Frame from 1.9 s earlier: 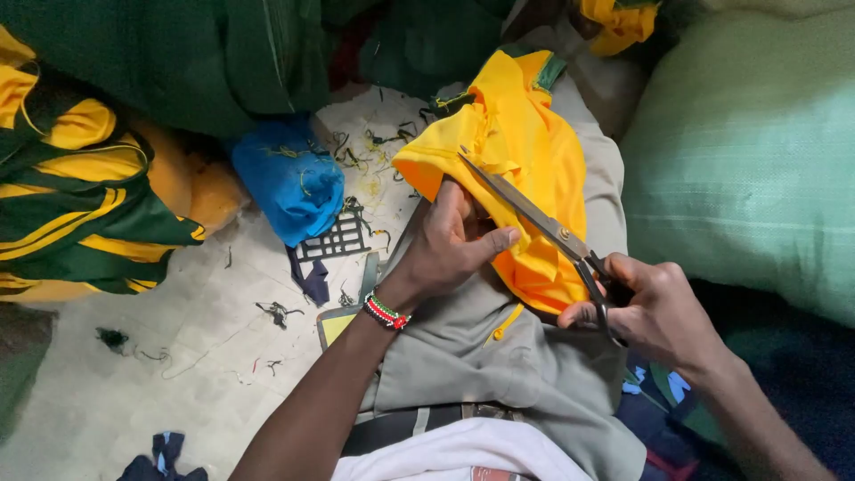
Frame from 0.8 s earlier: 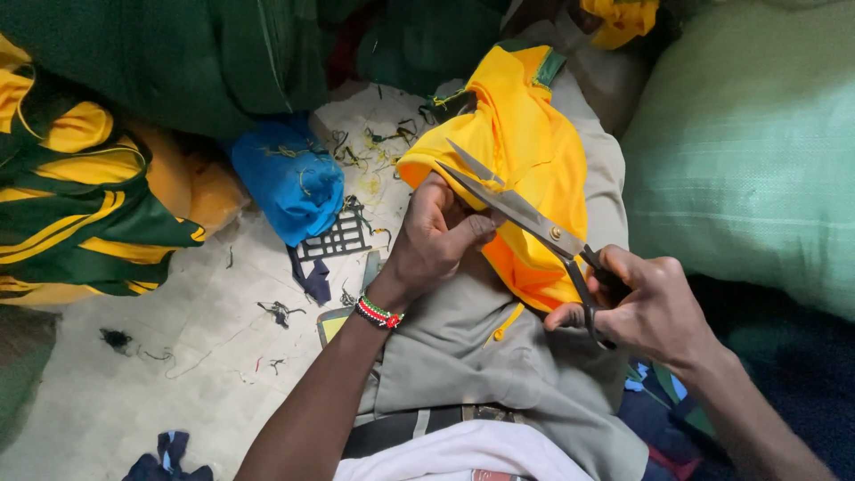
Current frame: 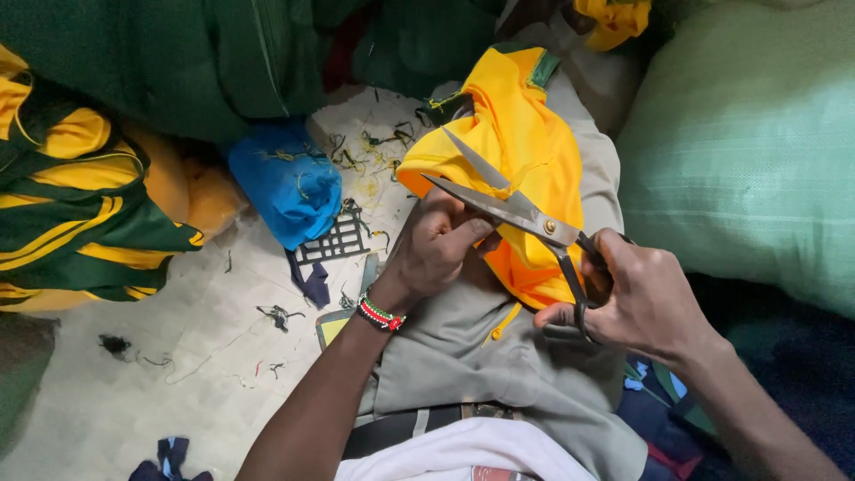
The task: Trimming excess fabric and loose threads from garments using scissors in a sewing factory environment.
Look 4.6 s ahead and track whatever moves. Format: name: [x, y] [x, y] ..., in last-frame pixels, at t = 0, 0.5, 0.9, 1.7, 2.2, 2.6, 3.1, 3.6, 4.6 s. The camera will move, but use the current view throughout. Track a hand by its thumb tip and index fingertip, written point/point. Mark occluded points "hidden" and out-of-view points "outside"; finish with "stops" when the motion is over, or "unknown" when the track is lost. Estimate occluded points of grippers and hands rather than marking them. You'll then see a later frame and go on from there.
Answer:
large metal scissors with black handles: [548, 227] [548, 205] [580, 183] [688, 197] [590, 222] [611, 193] [718, 200] [593, 194] outside
yellow jersey with green sleeve: [516, 163] [514, 177] [511, 177] [548, 181] [533, 170] [540, 170] [567, 193] [548, 199] [641, 195]
left hand: [485, 227]/[468, 231] [452, 202]/[454, 204] [484, 205]/[454, 153] [468, 196]/[471, 195] [409, 206]/[417, 201] [419, 214]/[444, 175] [622, 367]/[637, 362] [470, 175]/[464, 172] [228, 73]/[220, 76]
right hand: [536, 323]/[599, 285] [545, 285]/[589, 263] [582, 258]/[589, 247] [660, 264]/[695, 273] [647, 287]/[660, 266] [622, 262]/[640, 261] [685, 272]/[705, 285] [578, 270]/[604, 270] [787, 249]/[802, 248]

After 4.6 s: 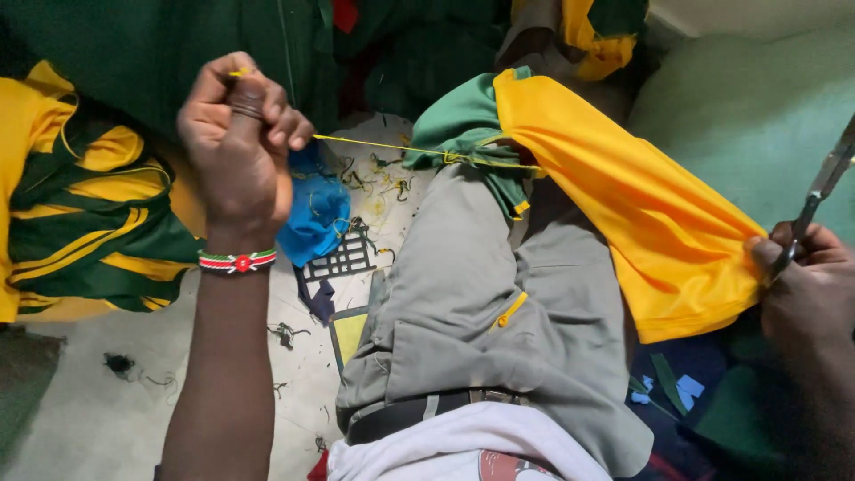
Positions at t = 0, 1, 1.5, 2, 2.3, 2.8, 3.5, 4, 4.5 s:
large metal scissors with black handles: [828, 174] [663, 151] [756, 171] [688, 207] [606, 191] [587, 194] [582, 191] [581, 214] [594, 214]
yellow jersey with green sleeve: [621, 187] [594, 171] [622, 186] [585, 171] [551, 182] [549, 188] [552, 186] [565, 178] [565, 178]
left hand: [260, 76]/[253, 78] [489, 107]/[486, 111] [568, 62]/[575, 59] [454, 109]/[463, 105] [388, 182]/[395, 173] [476, 199]/[485, 187] [472, 198]/[478, 208] [474, 184]/[475, 194] [469, 183]/[472, 194]
right hand: [761, 244]/[774, 243] [631, 224]/[649, 224] [703, 240]/[721, 237] [644, 263]/[658, 256] [586, 253]/[618, 260] [573, 252]/[605, 257] [568, 250]/[603, 255] [603, 289]/[631, 268] [628, 291]/[668, 262]

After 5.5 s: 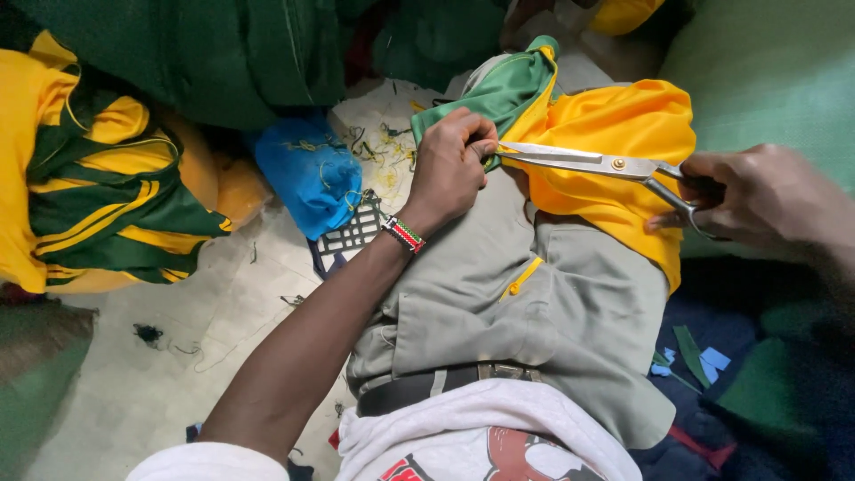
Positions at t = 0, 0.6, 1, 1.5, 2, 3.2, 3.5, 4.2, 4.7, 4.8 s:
large metal scissors with black handles: [617, 164] [606, 160] [580, 168] [601, 148] [706, 184] [565, 144] [563, 141] [599, 165] [546, 159] [542, 163]
yellow jersey with green sleeve: [588, 136] [586, 132] [587, 134] [566, 144] [612, 151] [590, 129] [595, 123] [592, 130] [584, 126] [586, 126]
left hand: [487, 147]/[491, 153] [483, 146]/[491, 148] [476, 143]/[486, 146] [408, 148]/[403, 165] [516, 113]/[509, 147] [466, 161]/[472, 168] [466, 153]/[474, 159] [458, 147]/[464, 147] [452, 154]/[456, 155] [450, 155]/[455, 158]
right hand: [667, 233]/[711, 206] [650, 217]/[711, 191] [623, 207]/[668, 198] [635, 216]/[640, 213] [710, 260]/[721, 247] [603, 198]/[619, 188] [579, 199]/[623, 190] [672, 218]/[679, 198] [578, 219]/[623, 179] [592, 206]/[620, 184]

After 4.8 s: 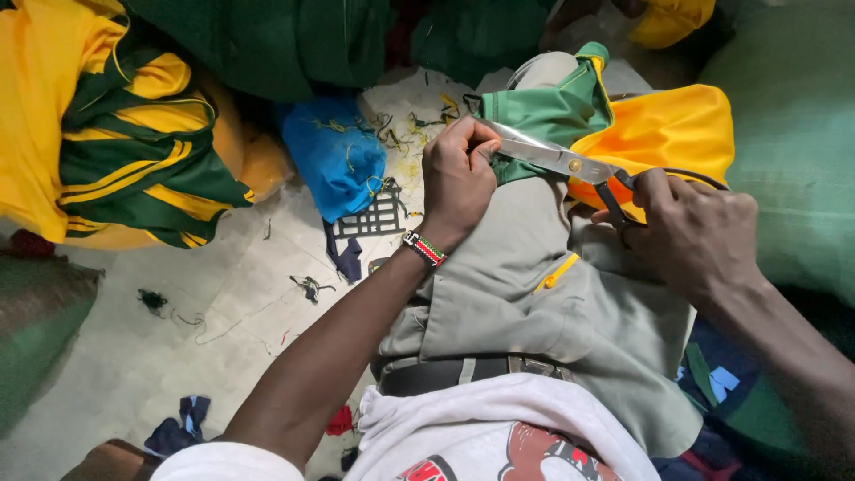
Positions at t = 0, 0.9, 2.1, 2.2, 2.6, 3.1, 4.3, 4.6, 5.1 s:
large metal scissors with black handles: [574, 166] [591, 154] [606, 179] [599, 175] [572, 166] [604, 167] [588, 184] [575, 174] [616, 141]
left hand: [487, 146]/[493, 150] [511, 155]/[502, 157] [484, 140]/[494, 143] [487, 143]/[493, 145] [487, 142]/[494, 146] [502, 162]/[506, 146] [478, 151]/[487, 148] [476, 155]/[490, 147] [401, 141]/[408, 139]
right hand: [620, 214]/[652, 195] [618, 214]/[656, 210] [633, 250]/[694, 221] [627, 238]/[689, 217] [635, 214]/[664, 201] [645, 237]/[685, 221] [626, 241]/[677, 232] [617, 228]/[663, 219] [608, 206]/[657, 216]

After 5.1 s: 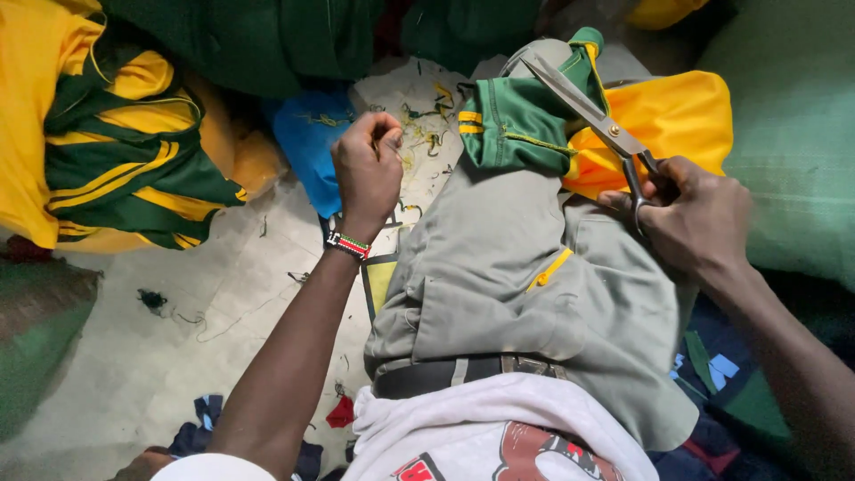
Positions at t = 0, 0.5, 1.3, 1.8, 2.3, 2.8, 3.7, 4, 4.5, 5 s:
large metal scissors with black handles: [612, 131] [612, 129] [605, 127] [604, 128] [601, 129] [598, 131] [611, 70] [628, 60] [617, 58] [606, 69]
yellow jersey with green sleeve: [615, 123] [623, 123] [616, 127] [616, 129] [614, 129] [612, 127] [656, 130] [648, 124] [650, 132] [644, 135]
left hand: [392, 137]/[399, 135] [511, 134]/[522, 137] [436, 98]/[392, 137] [478, 158]/[482, 130] [486, 165]/[490, 159] [449, 139]/[449, 124] [530, 138]/[557, 102] [514, 125]/[552, 91] [551, 146]/[568, 122] [540, 148]/[538, 143]
right hand: [605, 197]/[656, 207] [606, 189]/[645, 195] [607, 185]/[638, 189] [604, 187]/[636, 192] [611, 190]/[636, 192] [604, 190]/[633, 192] [554, 150]/[587, 150] [578, 143]/[602, 141] [566, 134]/[588, 139] [563, 130]/[579, 140]

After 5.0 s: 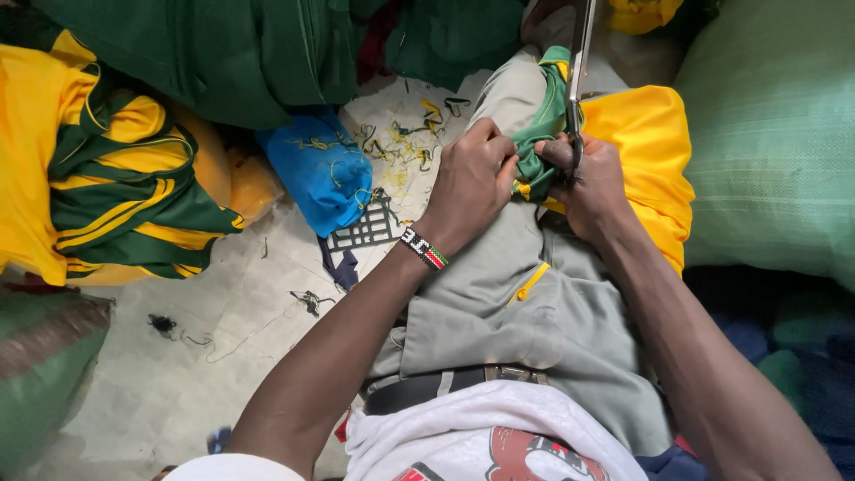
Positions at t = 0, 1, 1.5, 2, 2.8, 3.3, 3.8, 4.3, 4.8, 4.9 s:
large metal scissors with black handles: [576, 80] [566, 82] [565, 85] [566, 83] [581, 83] [576, 82] [576, 78] [572, 137] [596, 187] [594, 183]
yellow jersey with green sleeve: [621, 140] [621, 142] [619, 141] [620, 142] [621, 142] [624, 141] [622, 142] [605, 130] [610, 147] [609, 145]
left hand: [516, 161]/[513, 157] [506, 146]/[510, 155] [515, 162]/[520, 161] [511, 150]/[513, 149] [480, 129]/[491, 133] [539, 147]/[544, 130] [473, 141]/[489, 133] [479, 146]/[486, 148] [476, 136]/[473, 140] [483, 138]/[481, 141]
right hand: [539, 142]/[556, 150] [533, 142]/[546, 152] [529, 143]/[543, 154] [529, 143]/[547, 155] [550, 142]/[558, 146] [547, 142]/[557, 149] [539, 143]/[551, 153] [592, 217]/[629, 201] [649, 259]/[682, 251] [646, 255]/[678, 243]

